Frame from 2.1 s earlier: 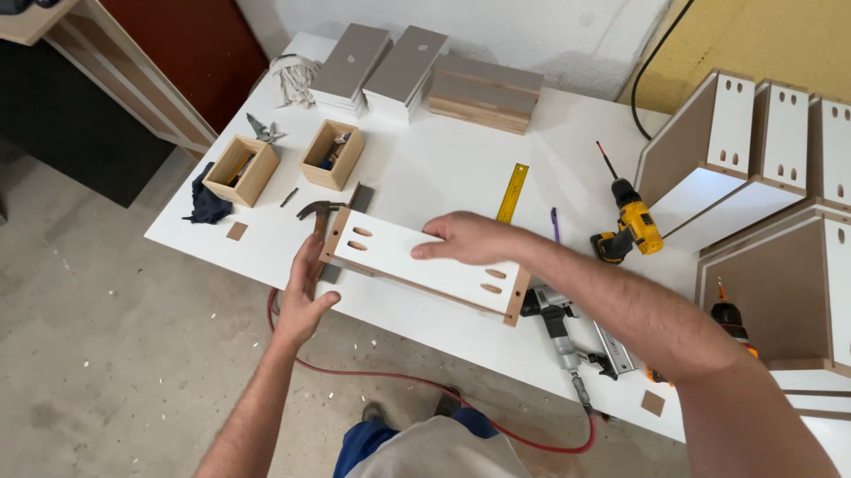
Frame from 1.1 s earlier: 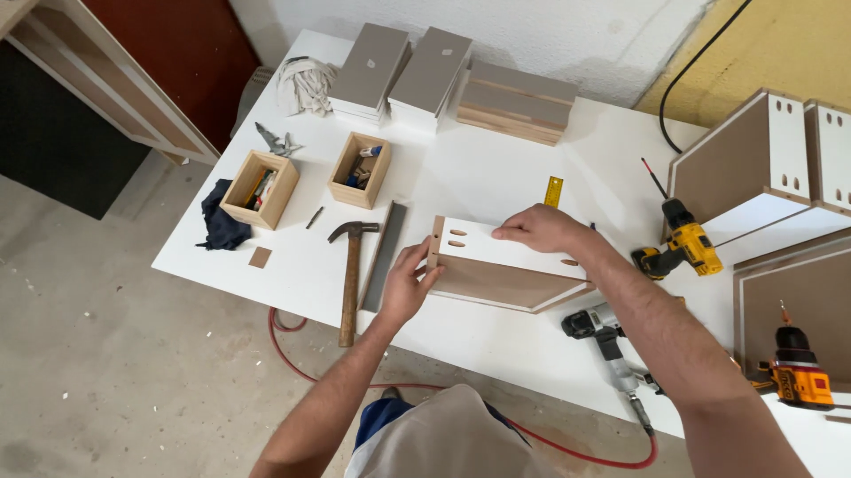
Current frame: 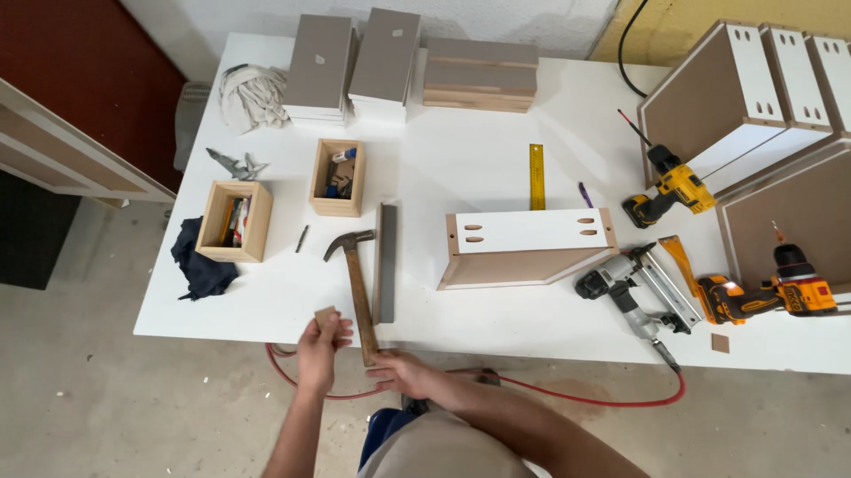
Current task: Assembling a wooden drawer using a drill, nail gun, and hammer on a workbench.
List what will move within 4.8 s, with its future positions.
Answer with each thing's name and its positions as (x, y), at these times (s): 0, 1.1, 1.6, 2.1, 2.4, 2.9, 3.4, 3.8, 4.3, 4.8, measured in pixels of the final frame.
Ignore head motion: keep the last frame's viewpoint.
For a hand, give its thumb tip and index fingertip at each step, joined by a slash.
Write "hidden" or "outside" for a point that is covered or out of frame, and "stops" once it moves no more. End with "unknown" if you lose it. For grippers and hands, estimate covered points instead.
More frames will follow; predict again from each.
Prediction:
white wooden drawer with brown bottom: (527, 247) (507, 244) (502, 239) (499, 240) (500, 240) (500, 241) (512, 244) stops
claw hammer with wooden handle: (359, 289) (696, 319) (670, 331) (670, 304) (664, 297) (668, 293) (667, 311) (616, 305) (573, 294) (572, 294)
small brown square wood piece: (326, 317) (581, 251) (597, 241) (593, 238) (589, 237) (593, 235) (525, 243) (502, 241) (494, 243) (491, 241)
left hand: (333, 315)/(340, 315) (565, 254)/(566, 251) (582, 244)/(571, 243) (579, 245)/(564, 246) (581, 248)/(575, 242) (579, 245)/(567, 246) (512, 254)/(504, 247) (492, 249)/(487, 243) stops
right hand: (370, 355)/(365, 355) (665, 350)/(651, 340) (659, 346)/(658, 335) (663, 306)/(671, 294) (657, 299)/(659, 287) (659, 295)/(665, 284) (657, 312)/(664, 318) (604, 306)/(616, 309) (566, 296)/(564, 283) (564, 299)/(565, 283)

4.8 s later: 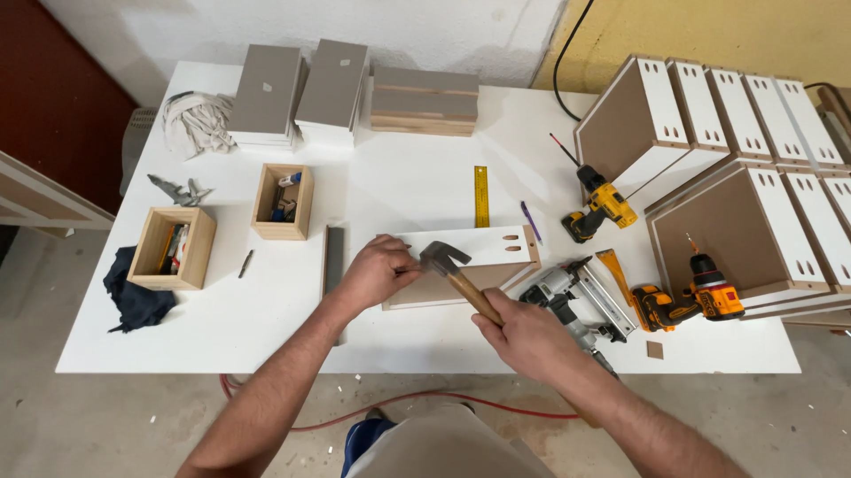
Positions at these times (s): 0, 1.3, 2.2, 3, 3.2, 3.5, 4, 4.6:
claw hammer with wooden handle: (492, 316) (542, 320) (540, 349) (341, 377) (292, 344) (285, 323) (278, 313) (278, 313)
small brown square wood piece: (422, 267) (464, 266) (464, 264) (244, 317) stops
left hand: (419, 275)/(416, 270) (462, 274)/(458, 269) (465, 273)/(451, 271) (227, 331)/(217, 338) (260, 419)/(257, 422) (261, 453)/(258, 455) (272, 400)/(264, 415) (424, 373)/(424, 379)
right hand: (481, 321)/(486, 306) (532, 324)/(535, 310) (526, 361)/(538, 357) (333, 385)/(334, 372) (280, 344)/(288, 332) (272, 321)/(286, 308) (298, 377)/(306, 375) (597, 327)/(591, 323)

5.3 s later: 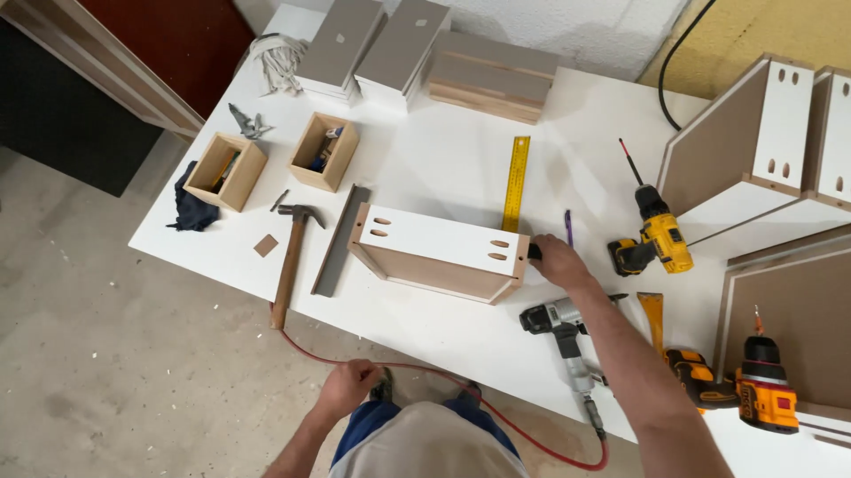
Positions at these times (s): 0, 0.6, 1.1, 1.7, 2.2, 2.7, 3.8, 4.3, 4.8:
yellow try square with black handle: (515, 197) (575, 291) (405, 302) (399, 270) (397, 266) (398, 267) (402, 267) stops
left hand: (380, 369)/(371, 385) (359, 290)/(363, 274) (337, 279)/(355, 215) (338, 266)/(360, 212) (346, 264)/(368, 212) (348, 262)/(369, 212) (339, 261)/(363, 211) (348, 229)/(371, 207) (350, 225)/(371, 202)
right hand: (531, 260)/(532, 243) (576, 307)/(593, 316) (403, 306)/(403, 301) (400, 287)/(399, 285) (400, 284)/(398, 283) (398, 284)/(399, 282) (402, 286)/(400, 282) (406, 287)/(406, 283) (406, 288)/(416, 284)

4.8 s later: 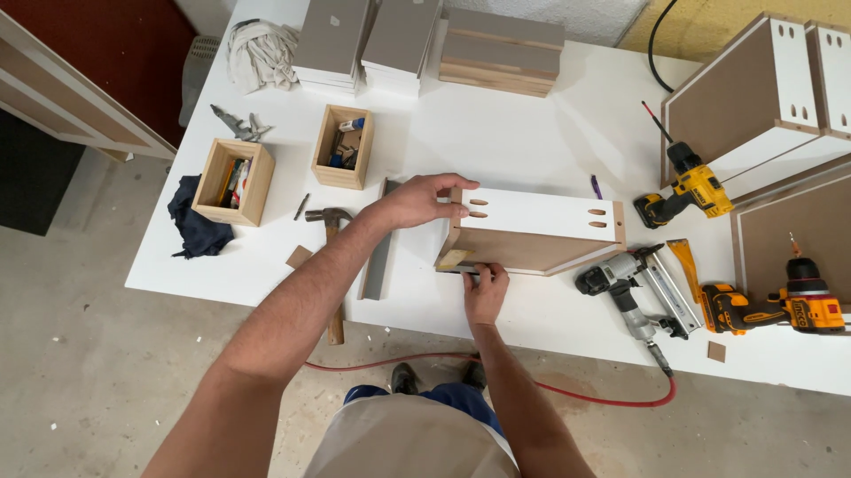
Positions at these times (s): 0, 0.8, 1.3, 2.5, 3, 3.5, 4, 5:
yellow try square with black handle: (453, 260) (452, 253) (452, 252) (397, 234) (431, 206) (432, 211) (439, 194) (432, 206)
left hand: (465, 213)/(476, 186) (468, 215)/(477, 187) (468, 213)/(478, 185) (409, 233)/(410, 233) (431, 198)/(432, 179) (437, 196)/(439, 192) (441, 200)/(440, 194) (446, 264)/(437, 253)
right hand: (465, 274)/(479, 267) (461, 273)/(475, 268) (461, 273)/(475, 268) (437, 293)/(419, 259) (461, 191)/(466, 187) (448, 198)/(457, 186) stops

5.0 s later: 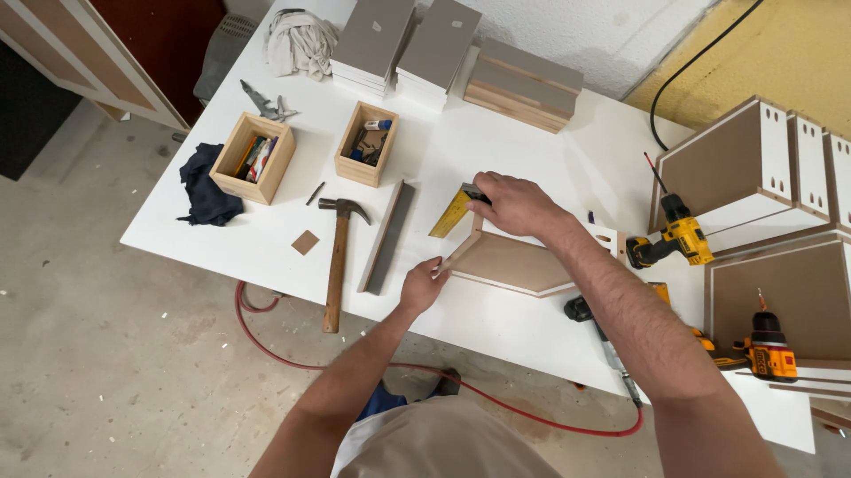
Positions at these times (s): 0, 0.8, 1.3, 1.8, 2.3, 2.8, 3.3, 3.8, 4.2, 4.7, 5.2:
white wooden drawer with brown bottom: (527, 254) (529, 253) (528, 252) (532, 251) (532, 251) (532, 251) (529, 241) (528, 209) (520, 247) (538, 266) (535, 271)
yellow try square with black handle: (453, 211) (454, 214) (456, 211) (461, 210) (467, 187) (719, 305) (663, 407) (600, 361) (556, 350) (506, 318) (462, 289)
left hand: (447, 271)/(439, 260) (449, 270)/(443, 262) (449, 270)/(442, 263) (450, 221)/(432, 200) (408, 234)/(406, 238) (572, 266)/(567, 263) (621, 236)/(568, 247) (531, 237)/(514, 224) (516, 254)/(500, 247) (559, 293)/(581, 278) (480, 259)/(492, 247)
right hand: (473, 204)/(485, 200) (476, 202)/(486, 200) (478, 203)/(483, 196) (480, 204)/(485, 198) (500, 217)/(499, 193) (625, 338)/(639, 332) (590, 369)/(589, 360) (568, 358)/(567, 357) (541, 347)/(537, 347) (481, 299)/(477, 293) (467, 295)/(469, 300)

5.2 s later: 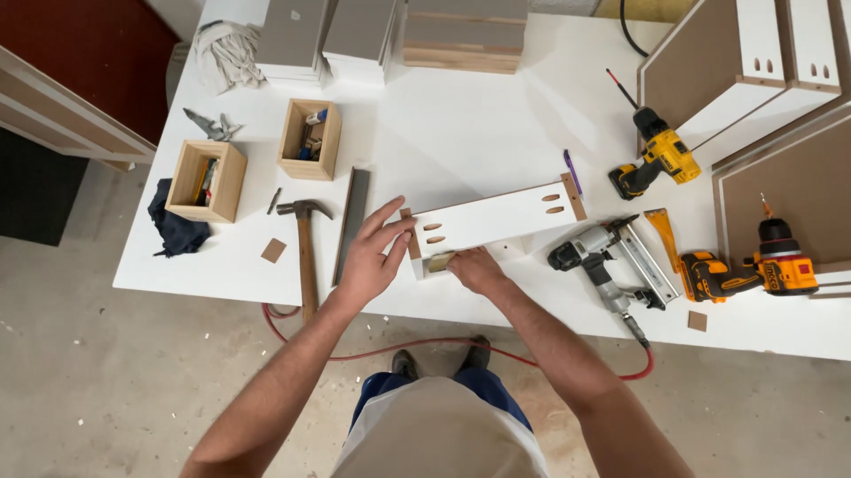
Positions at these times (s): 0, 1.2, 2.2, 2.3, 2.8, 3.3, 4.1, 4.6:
white wooden drawer with brown bottom: (489, 231) (497, 211) (501, 216) stops
left hand: (407, 235)/(415, 220) (411, 335)/(410, 317) (486, 217)/(479, 208) (487, 215)/(481, 207) (487, 216)/(479, 207) (487, 217)/(493, 200) stops

